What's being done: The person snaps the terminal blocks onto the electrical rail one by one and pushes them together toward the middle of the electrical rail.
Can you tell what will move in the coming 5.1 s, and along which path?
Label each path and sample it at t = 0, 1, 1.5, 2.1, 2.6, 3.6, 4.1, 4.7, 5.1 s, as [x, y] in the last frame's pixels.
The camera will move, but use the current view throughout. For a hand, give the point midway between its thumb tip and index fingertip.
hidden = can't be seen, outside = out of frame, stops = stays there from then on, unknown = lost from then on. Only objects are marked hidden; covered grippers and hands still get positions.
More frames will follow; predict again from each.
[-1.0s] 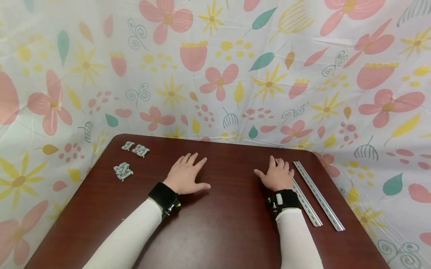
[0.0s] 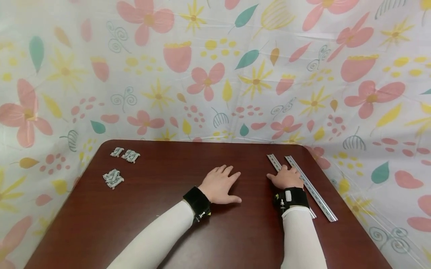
silver slotted DIN rail: [292, 186] [291, 184] [292, 184] [288, 183] [271, 178] [235, 176] [224, 179] [212, 182] [205, 182]
left hand: [247, 186] [261, 181] [264, 181] [261, 181] [257, 175] [235, 175] [223, 180] [208, 184] [198, 185]
right hand: [284, 171] [296, 184] [298, 188] [295, 185] [276, 180] [243, 179] [235, 182] [229, 186] [227, 185]

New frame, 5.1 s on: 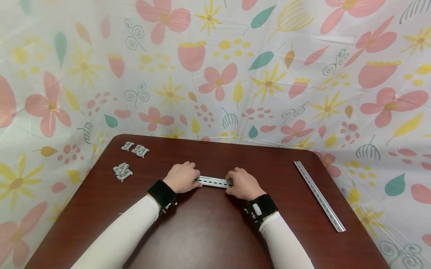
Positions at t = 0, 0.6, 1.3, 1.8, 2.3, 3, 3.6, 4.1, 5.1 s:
silver slotted DIN rail: [211, 182] [205, 185] [203, 188] [202, 189] stops
left hand: [204, 184] [196, 188] [193, 190] [192, 192] [191, 193] [177, 176] [143, 165] [139, 168] [133, 168]

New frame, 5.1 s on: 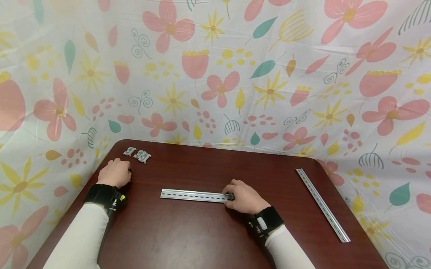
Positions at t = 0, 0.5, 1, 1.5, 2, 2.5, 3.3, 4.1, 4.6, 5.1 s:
gray terminal block: hidden hidden hidden hidden hidden [164, 167] [183, 181] [195, 187] [202, 188] [203, 187]
left hand: [134, 173] [135, 171] [136, 172] [139, 166] [155, 163] [174, 167] [194, 177] [206, 183] stops
right hand: [231, 200] [231, 200] [231, 200] [231, 200] [231, 200] [231, 200] [231, 200] [219, 197] [215, 196] [215, 195]

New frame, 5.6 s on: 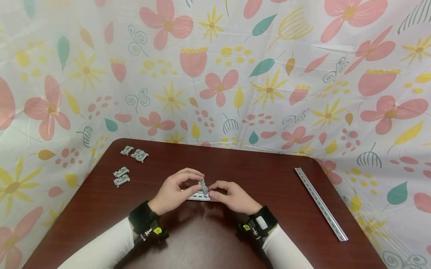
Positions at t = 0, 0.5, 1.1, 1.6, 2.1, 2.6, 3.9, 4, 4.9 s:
left hand: [209, 185] [211, 188] [212, 187] [211, 188] [209, 186] [202, 190] [196, 197] stops

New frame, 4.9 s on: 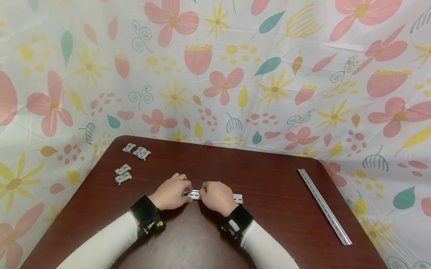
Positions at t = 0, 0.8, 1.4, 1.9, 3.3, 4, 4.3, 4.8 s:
left hand: [197, 197] [198, 196] [198, 196] [198, 197] [198, 196] [198, 196] [195, 192] [168, 170]
right hand: [211, 193] [211, 197] [211, 201] stops

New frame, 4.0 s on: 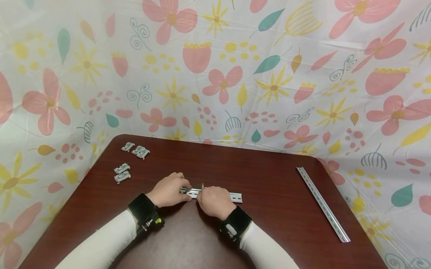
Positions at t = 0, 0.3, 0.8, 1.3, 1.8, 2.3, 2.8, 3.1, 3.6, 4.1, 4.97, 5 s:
gray terminal block: [122, 169] [122, 169] [122, 169] hidden hidden hidden hidden hidden hidden [138, 157] [157, 160] [158, 161]
left hand: [197, 195] [195, 191] [167, 169] [142, 164] [134, 165] [133, 166] [135, 167] [136, 167] [141, 168] [146, 163] [166, 162] [167, 162]

